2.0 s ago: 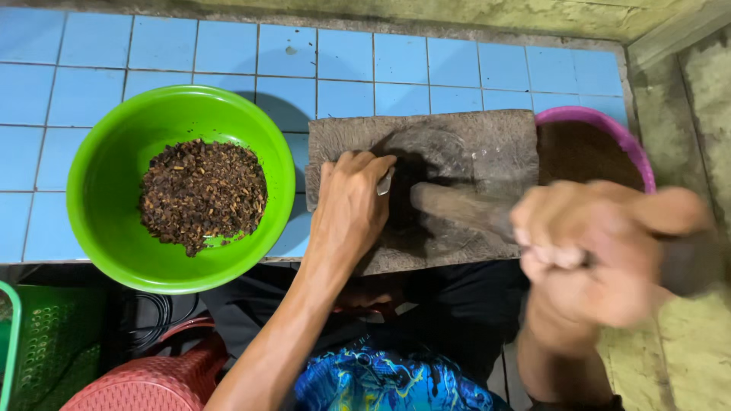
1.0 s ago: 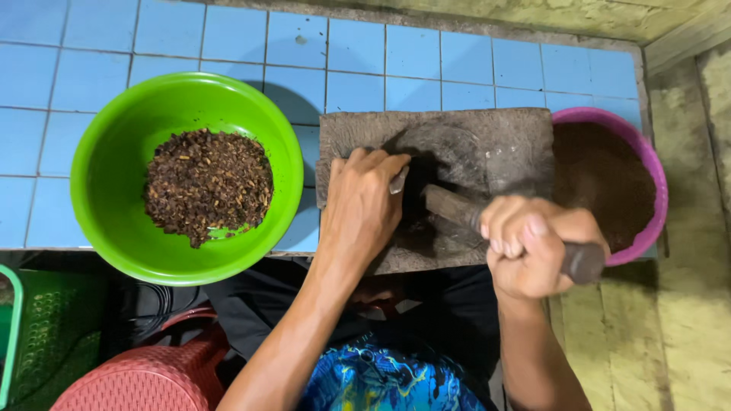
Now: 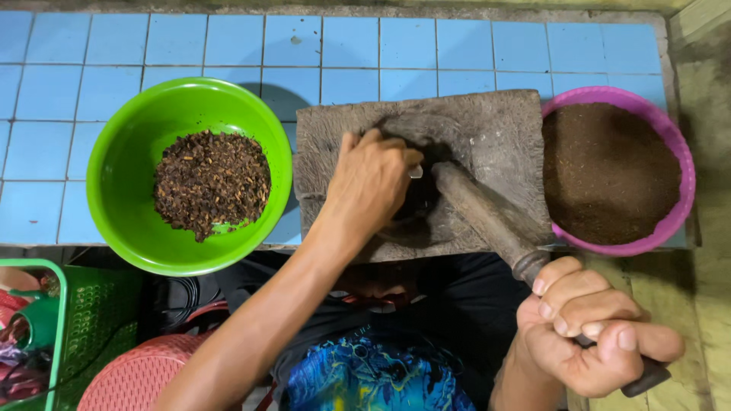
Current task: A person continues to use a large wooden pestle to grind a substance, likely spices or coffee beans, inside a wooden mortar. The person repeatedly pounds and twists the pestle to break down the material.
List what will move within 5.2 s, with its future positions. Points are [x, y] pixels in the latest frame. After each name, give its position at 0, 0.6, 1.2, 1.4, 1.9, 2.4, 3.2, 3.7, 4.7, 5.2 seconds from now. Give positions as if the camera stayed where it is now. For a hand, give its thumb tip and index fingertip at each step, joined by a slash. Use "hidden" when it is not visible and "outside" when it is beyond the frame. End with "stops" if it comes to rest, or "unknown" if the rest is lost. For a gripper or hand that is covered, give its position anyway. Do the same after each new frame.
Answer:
wooden pestle: [525, 263] [527, 261] [517, 262] [510, 272] [506, 248] [447, 216] [448, 203] [411, 200] [456, 212] [431, 190]
small metal spoon: [415, 172] [413, 181] [396, 183] [393, 177] [385, 203] [395, 169] [356, 170] stops
left hand: [400, 167]/[417, 165] [421, 182]/[427, 176] [380, 190]/[405, 174] [389, 181]/[405, 166] [380, 209]/[393, 196] [385, 170]/[390, 175] [365, 160]/[374, 144] [363, 164]/[371, 152] [363, 163]/[370, 147] [358, 157]/[367, 141]
right hand: [622, 328]/[615, 339] [620, 331]/[611, 338] [603, 331]/[594, 338] [594, 344]/[576, 353] [579, 281]/[557, 300] [486, 226]/[490, 248] [489, 197]/[493, 231] [438, 178]/[448, 210] [574, 243]/[521, 227] [508, 201]/[481, 203]

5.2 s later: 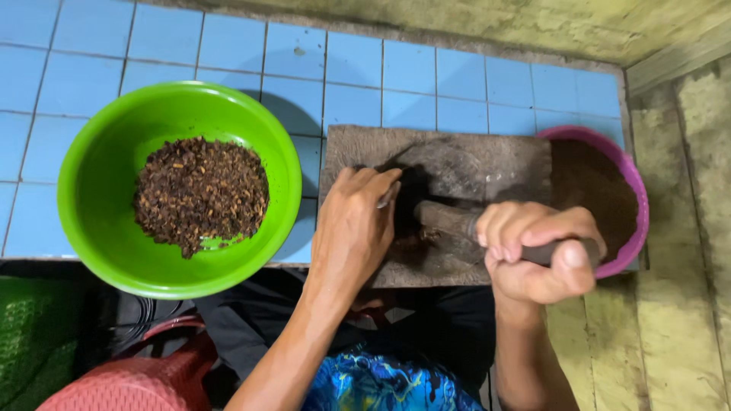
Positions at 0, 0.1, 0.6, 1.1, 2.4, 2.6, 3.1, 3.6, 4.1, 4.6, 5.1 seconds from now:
wooden pestle: [481, 229] [491, 242] [489, 235] [529, 262] [500, 242] [524, 262] [512, 268] [545, 230] [517, 237] [485, 217] [519, 226]
small metal spoon: [387, 196] [386, 198] [386, 196] [387, 197] [394, 185] [417, 200] [435, 195] [397, 190] [387, 197] stops
left hand: [394, 187]/[400, 171] [392, 189]/[399, 174] [397, 186]/[402, 171] [398, 189]/[405, 174] [400, 183]/[403, 180] [407, 200]/[407, 204] [417, 197]/[418, 210] [390, 196]/[402, 183] [395, 193]/[400, 177] stops
right hand: [565, 248]/[530, 245] [601, 275]/[551, 263] [562, 251]/[515, 266] [677, 343]/[610, 315] [565, 276]/[528, 269] [629, 306]/[573, 294] [573, 305]/[538, 293] [672, 259]/[600, 261] [572, 235]/[583, 251] [529, 188]/[516, 239] [629, 247]/[580, 252]

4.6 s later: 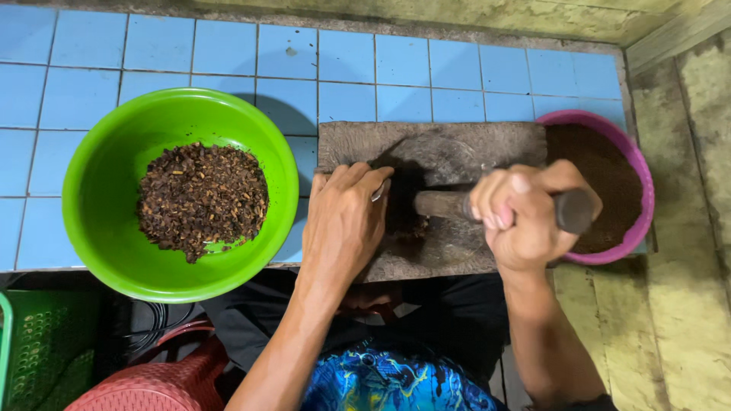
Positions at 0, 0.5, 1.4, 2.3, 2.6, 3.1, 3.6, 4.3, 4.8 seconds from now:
wooden pestle: [475, 207] [506, 214] [567, 295] [560, 298] [555, 297] [557, 300] [555, 299] [504, 211] [506, 238]
small metal spoon: [378, 192] [380, 190] hidden [425, 204] [404, 216] [422, 198] [400, 220] [375, 190] [371, 192]
left hand: [387, 185]/[390, 171] [387, 184]/[391, 170] [408, 226]/[413, 241] [418, 198]/[437, 183] [388, 219]/[413, 198] [415, 198]/[426, 187] [391, 220]/[404, 213] [387, 184]/[395, 166] [384, 185]/[391, 167]
right hand: [516, 175]/[508, 227] [615, 229]/[567, 236] [701, 381]/[665, 379] [678, 385]/[641, 383] [677, 385]/[621, 380] [672, 386]/[640, 387] [657, 382]/[632, 384] [627, 267]/[536, 238] [585, 235]/[556, 268]

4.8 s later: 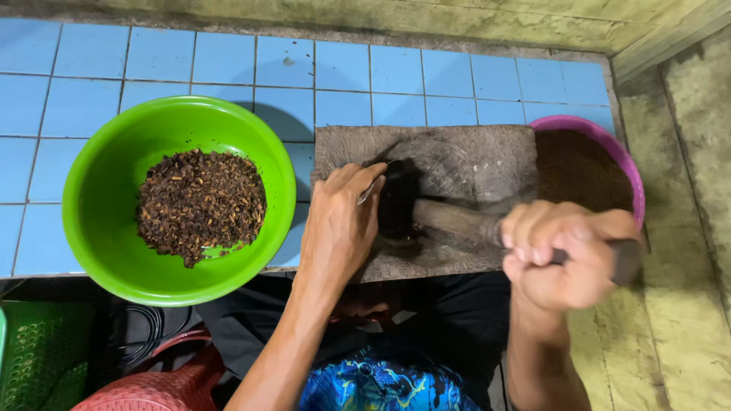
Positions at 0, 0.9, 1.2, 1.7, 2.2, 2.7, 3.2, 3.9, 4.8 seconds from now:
wooden pestle: [498, 232] [510, 222] [479, 217] [557, 289] [557, 292] [553, 284] [460, 217] [451, 215] [477, 230]
small metal spoon: [368, 192] [366, 189] [377, 190] [400, 223] [405, 214] [395, 197] [368, 184] [369, 183] [385, 191]
left hand: [380, 184]/[387, 167] [378, 183]/[385, 167] [386, 183]/[392, 173] [405, 227]/[408, 222] [392, 214]/[401, 218] [389, 204]/[401, 187] [377, 190]/[383, 172] [372, 184]/[383, 169] [387, 188]/[396, 170]
right hand: [572, 226]/[546, 259] [605, 227]/[575, 268] [536, 209]/[525, 242] [680, 355]/[628, 363] [677, 367]/[655, 374] [590, 330]/[628, 358] [483, 208]/[493, 242] [484, 214]/[488, 240] [519, 235]/[518, 264]

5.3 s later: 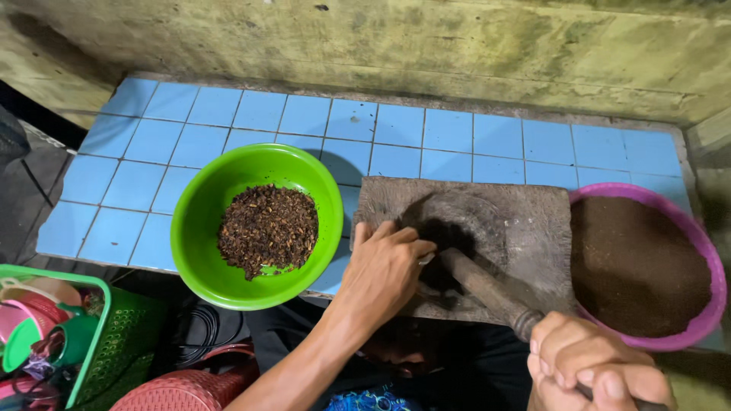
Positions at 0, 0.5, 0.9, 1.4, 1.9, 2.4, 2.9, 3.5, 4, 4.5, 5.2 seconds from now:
wooden pestle: [525, 322] [556, 342] [559, 345] [556, 342] [552, 343] [492, 287] [457, 241] [523, 276] [509, 269] [479, 259] [481, 256]
small metal spoon: [425, 259] [451, 254] [447, 267] [432, 271] [442, 253] [428, 251] [398, 229] [401, 229] stops
left hand: [417, 261]/[434, 254] [439, 250]/[454, 247] [431, 267]/[453, 263] [423, 262]/[438, 262] [431, 251]/[443, 251] [416, 245]/[428, 243] [410, 220]/[418, 205] [410, 223]/[418, 208] stops
right hand: [609, 373]/[586, 388] [557, 385]/outside outside outside outside [533, 299]/[533, 331] [510, 246]/[500, 264] [625, 284]/[591, 312] [585, 270]/[561, 298] [521, 248]/[523, 277] [521, 245]/[520, 271]

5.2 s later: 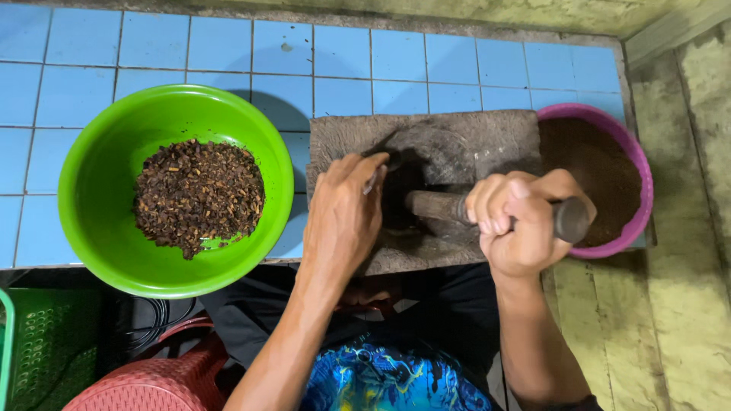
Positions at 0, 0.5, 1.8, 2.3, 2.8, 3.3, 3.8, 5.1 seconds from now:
wooden pestle: [468, 209] [549, 279] [515, 238] [457, 199] [518, 205] [503, 226] [467, 193] [536, 292]
small metal spoon: [371, 182] [386, 207] [395, 218] [382, 199] [377, 209] [374, 199] [372, 197] [420, 206]
left hand: [385, 174]/[389, 161] [382, 217]/[398, 199] [385, 220]/[395, 212] [375, 214]/[390, 190] [388, 198]/[394, 184] [388, 193]/[391, 182] [384, 190]/[388, 174] [406, 200]/[416, 198]
right hand: [514, 192]/[513, 221] [650, 343]/[621, 349] [574, 232]/[561, 274] [472, 159]/[487, 197] [562, 159]/[564, 203] [554, 202]/[545, 239] [497, 158]/[503, 194] [636, 375]/[609, 379]

